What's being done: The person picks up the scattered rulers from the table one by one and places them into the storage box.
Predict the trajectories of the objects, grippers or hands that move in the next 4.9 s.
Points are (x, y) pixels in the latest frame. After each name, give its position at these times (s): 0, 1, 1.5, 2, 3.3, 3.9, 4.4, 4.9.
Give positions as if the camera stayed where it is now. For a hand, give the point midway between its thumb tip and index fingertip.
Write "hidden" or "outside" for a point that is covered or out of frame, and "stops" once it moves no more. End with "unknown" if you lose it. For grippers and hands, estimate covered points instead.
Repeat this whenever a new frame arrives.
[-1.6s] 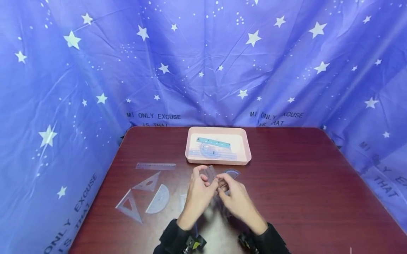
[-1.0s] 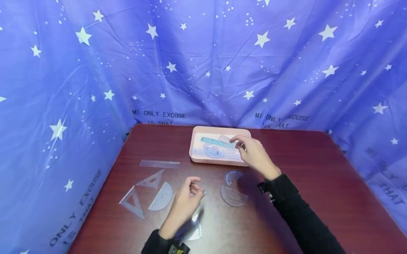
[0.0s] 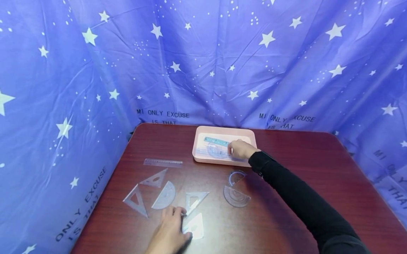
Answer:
clear triangular set square: (194, 229) (196, 230) (202, 228) (209, 199) (240, 157) (244, 145) (245, 149) (245, 151)
left hand: (191, 223) (198, 233) (203, 231) (211, 201) (214, 184) (208, 192) (205, 198) (201, 198)
right hand: (235, 155) (240, 154) (232, 167) (221, 183) (241, 142) (242, 135) (244, 143) (245, 141)

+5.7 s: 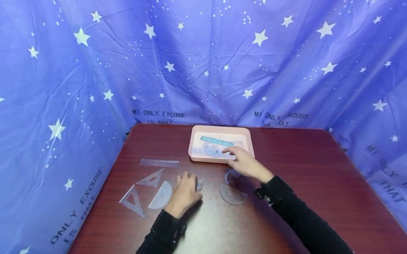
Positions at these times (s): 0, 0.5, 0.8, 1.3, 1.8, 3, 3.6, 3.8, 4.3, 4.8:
clear triangular set square: (198, 187) (204, 177) (207, 176) (212, 177) (224, 168) (237, 145) (235, 146) (237, 147) stops
clear semicircular protractor: (162, 196) (162, 196) (162, 196) (162, 196) (162, 196) (162, 196) (165, 192) (165, 192) (172, 192) (188, 183)
left hand: (200, 191) (209, 178) (211, 176) (216, 177) (204, 178) (171, 192) (172, 193) (172, 192) (179, 192) (195, 182)
right hand: (228, 157) (211, 177) (210, 177) (215, 179) (227, 164) (240, 144) (243, 145) (243, 145) (239, 139) (224, 158)

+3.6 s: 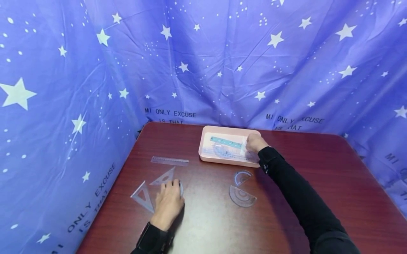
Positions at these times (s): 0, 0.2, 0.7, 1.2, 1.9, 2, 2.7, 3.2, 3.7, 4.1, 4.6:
clear semicircular protractor: (176, 190) (176, 190) (183, 191) (200, 182) (216, 180) (216, 180) (229, 175) (244, 155) (248, 143) (250, 149) (251, 151)
left hand: (182, 192) (182, 191) (189, 191) (205, 181) (219, 178) (219, 178) (185, 170) (173, 178) stops
right hand: (254, 147) (254, 147) (250, 140) (235, 159) (218, 177) (218, 177) (235, 167) (247, 145) (250, 133) (251, 141) (251, 145)

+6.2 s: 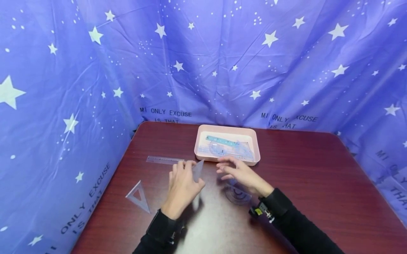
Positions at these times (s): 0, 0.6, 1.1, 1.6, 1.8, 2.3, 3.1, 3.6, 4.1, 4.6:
clear triangular set square: (196, 172) (214, 174) (214, 172) (216, 166) (222, 152) (230, 148) (230, 149) stops
left hand: (201, 173) (216, 179) (216, 177) (213, 176) (211, 178) (210, 179) (208, 180) (194, 183) (150, 185) (144, 194)
right hand: (222, 165) (212, 176) (212, 174) (220, 158) (225, 147) (231, 143) (231, 150) (233, 145) (230, 166) (229, 183)

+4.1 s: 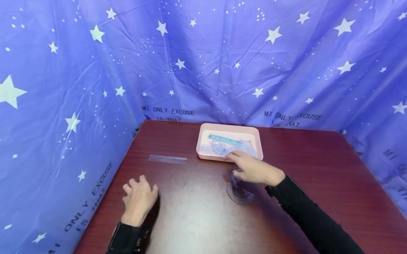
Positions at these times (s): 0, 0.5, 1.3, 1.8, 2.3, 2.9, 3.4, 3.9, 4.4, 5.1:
clear elongated set square: (141, 192) (142, 190) (157, 184) (199, 178) (208, 178) (214, 178) (230, 148) (234, 142) (234, 147) (236, 149)
left hand: (152, 183) (146, 192) (162, 183) (201, 176) (211, 175) (212, 174) (209, 176) (208, 177) (206, 179) (192, 180)
right hand: (232, 165) (231, 182) (227, 183) (209, 176) (210, 176) (218, 170) (232, 143) (234, 135) (234, 144) (236, 145)

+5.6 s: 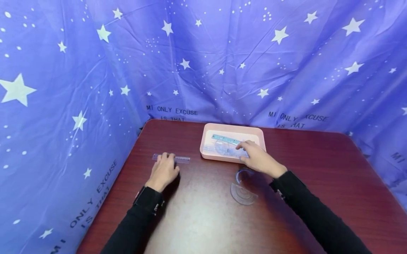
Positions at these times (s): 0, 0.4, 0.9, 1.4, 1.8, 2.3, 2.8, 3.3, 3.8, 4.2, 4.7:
clear straight ruler: (171, 158) (172, 159) (172, 159) (173, 162) (179, 158) (200, 166) (218, 172) (222, 174) (232, 168) (241, 151) (243, 142)
left hand: (178, 162) (178, 160) (177, 161) (176, 162) (181, 160) (205, 161) (221, 172) (223, 175) (223, 177) (220, 187) (220, 189)
right hand: (242, 153) (243, 177) (245, 189) (250, 189) (248, 185) (235, 175) (223, 169) (225, 171) (234, 163) (236, 146) (238, 132)

